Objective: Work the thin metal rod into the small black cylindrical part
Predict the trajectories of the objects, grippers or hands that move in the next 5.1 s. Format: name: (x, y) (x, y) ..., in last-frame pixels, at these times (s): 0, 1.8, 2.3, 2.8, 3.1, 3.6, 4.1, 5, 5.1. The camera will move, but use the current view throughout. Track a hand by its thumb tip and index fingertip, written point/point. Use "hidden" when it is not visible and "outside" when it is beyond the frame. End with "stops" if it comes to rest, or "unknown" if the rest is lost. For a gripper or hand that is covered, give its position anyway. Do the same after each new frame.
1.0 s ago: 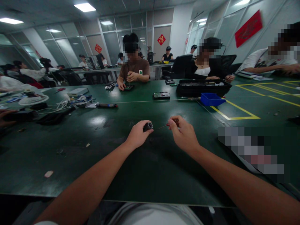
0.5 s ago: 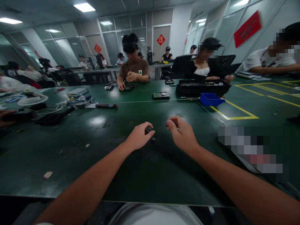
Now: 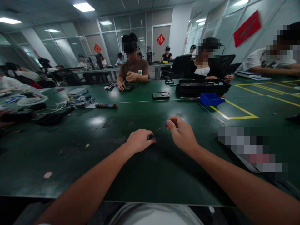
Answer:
small black cylinder with silver rim: (150, 137) hidden hidden (59, 135) (113, 125) (152, 132) (152, 131) (150, 129) (150, 129)
right hand: (168, 121)/(166, 123) (167, 121)/(165, 124) (167, 121)/(165, 124) (166, 122)/(165, 123) (164, 124)/(162, 124) (177, 114)/(175, 118) (172, 117)/(170, 119) (168, 119)/(171, 125) (168, 119)/(171, 125)

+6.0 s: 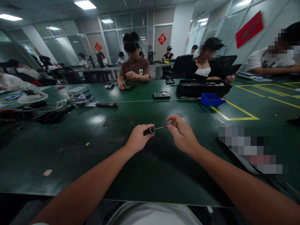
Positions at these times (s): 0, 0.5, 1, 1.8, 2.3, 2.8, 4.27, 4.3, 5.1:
small black cylinder with silver rim: (150, 130) (150, 130) (151, 130) (150, 130) (150, 129) (154, 131) (95, 121) (90, 122) hidden
thin metal rod tool with red handle: (165, 127) (167, 123) (167, 124) (168, 124) (167, 124) (172, 120) (169, 122) stops
left hand: (152, 134)/(155, 126) (153, 133)/(156, 125) (153, 134)/(156, 125) (153, 134)/(154, 125) (152, 134)/(154, 126) (161, 135)/(157, 129) (100, 113)/(102, 115) (95, 114)/(98, 115) unknown
right hand: (168, 124)/(165, 121) (172, 116)/(170, 120) (171, 117)/(169, 121) (176, 119)/(172, 120) (173, 120)/(171, 121) (180, 118)/(177, 117) (175, 119)/(172, 118) stops

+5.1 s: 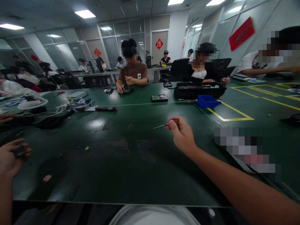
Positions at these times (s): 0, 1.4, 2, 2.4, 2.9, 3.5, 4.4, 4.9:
small black cylinder with silver rim: hidden hidden (138, 124) (146, 133) stops
right hand: (170, 121)/(167, 121) (166, 123)/(163, 121) (162, 126)/(162, 126) (169, 122)/(167, 119) (166, 123)/(166, 122) (164, 124)/(163, 129) (168, 119)/(167, 123) (168, 121)/(166, 123)

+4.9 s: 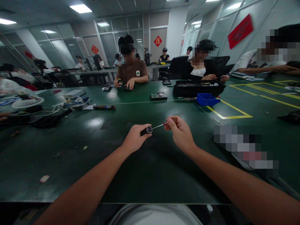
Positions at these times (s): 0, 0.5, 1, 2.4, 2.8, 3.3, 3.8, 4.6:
right hand: (168, 119)/(166, 121) (163, 124)/(163, 126) (164, 124)/(160, 122) (166, 120)/(165, 123) (166, 121)/(164, 122) stops

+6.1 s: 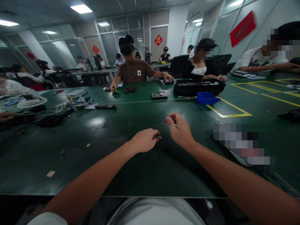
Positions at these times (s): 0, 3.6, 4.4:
small black cylinder with silver rim: (155, 136) hidden (54, 139)

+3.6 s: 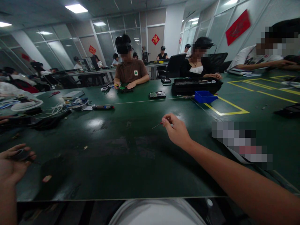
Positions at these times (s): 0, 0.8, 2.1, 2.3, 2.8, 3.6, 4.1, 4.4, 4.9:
small black cylinder with silver rim: hidden (49, 142) (146, 128) stops
right hand: (163, 119)/(161, 120) (162, 120)/(161, 122) (164, 117)/(163, 118) (165, 118)/(164, 119) (161, 120)/(164, 124) (163, 122)/(159, 119) (166, 114)/(165, 117) (168, 114)/(166, 117) (166, 118)/(164, 119)

